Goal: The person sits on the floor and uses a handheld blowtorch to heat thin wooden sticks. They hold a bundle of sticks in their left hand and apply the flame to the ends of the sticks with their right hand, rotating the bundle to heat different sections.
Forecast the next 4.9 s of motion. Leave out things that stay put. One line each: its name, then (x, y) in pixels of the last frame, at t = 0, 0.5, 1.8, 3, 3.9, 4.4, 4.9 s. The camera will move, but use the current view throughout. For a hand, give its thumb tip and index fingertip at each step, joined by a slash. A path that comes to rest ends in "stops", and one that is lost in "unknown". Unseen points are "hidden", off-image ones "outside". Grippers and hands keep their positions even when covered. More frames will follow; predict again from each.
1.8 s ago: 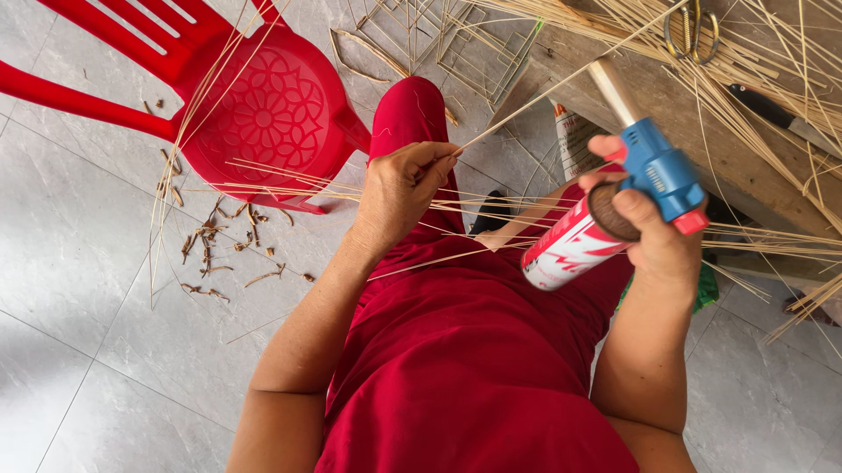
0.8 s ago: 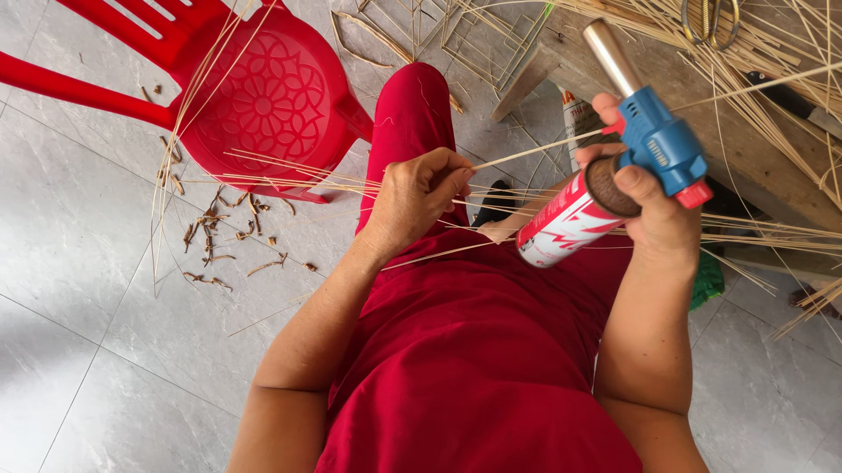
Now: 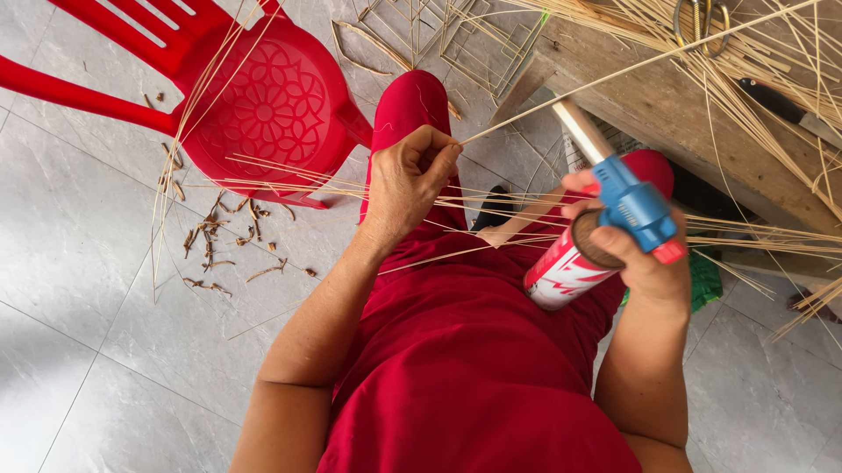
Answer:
blue blowtorch with red and white gas canister: (603, 231) (567, 240) (558, 205) (565, 201) (619, 226) (646, 224) (692, 212)
thin wooden stick: (638, 67) (593, 64) (504, 65) (639, 121) (220, 95) hidden hidden
left hand: (455, 147)/(453, 153) (451, 148)/(451, 155) (402, 162)/(411, 169) (480, 197)/(499, 188) (119, 268)/(123, 261) (150, 281)/(140, 274) (266, 166)/(262, 136)
right hand: (599, 235)/(595, 182) (554, 256)/(545, 206) (549, 205)/(539, 155) (561, 208)/(555, 144) (640, 219)/(621, 171) (671, 223)/(652, 170) (712, 213)/(704, 151)

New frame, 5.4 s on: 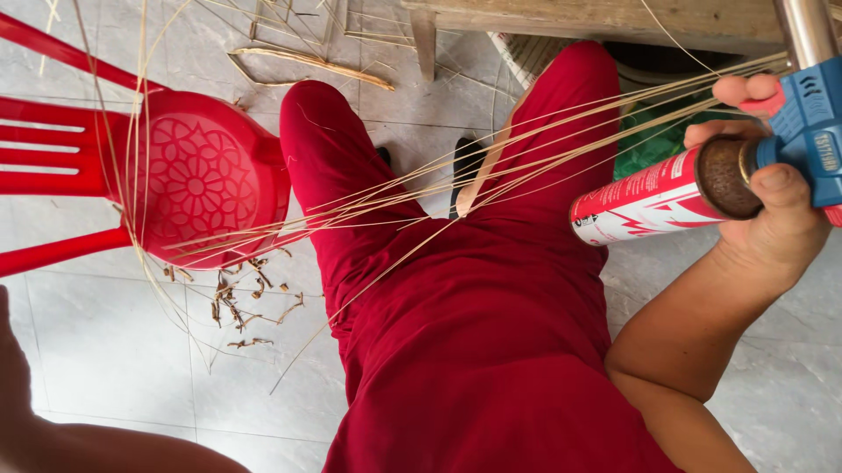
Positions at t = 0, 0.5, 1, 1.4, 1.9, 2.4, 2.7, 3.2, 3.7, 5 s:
blue blowtorch with red and white gas canister: (732, 176) (727, 183) (694, 183) (608, 177) (600, 153) (496, 177) (497, 187) (597, 162) (582, 147) (591, 140)
thin wooden stick: hidden hidden (677, 1) (545, 103) (424, 136) (426, 141) (438, 141) (351, 106) (358, 126) (353, 138)
right hand: (758, 174)/(763, 104) (748, 181)/(755, 109) (711, 187)/(705, 107) (633, 194)/(606, 83) (620, 159)/(593, 55) (492, 191)/(461, 113) (499, 208)/(464, 124) (609, 169)/(581, 81) (592, 144)/(568, 60) (602, 139)/(578, 49)

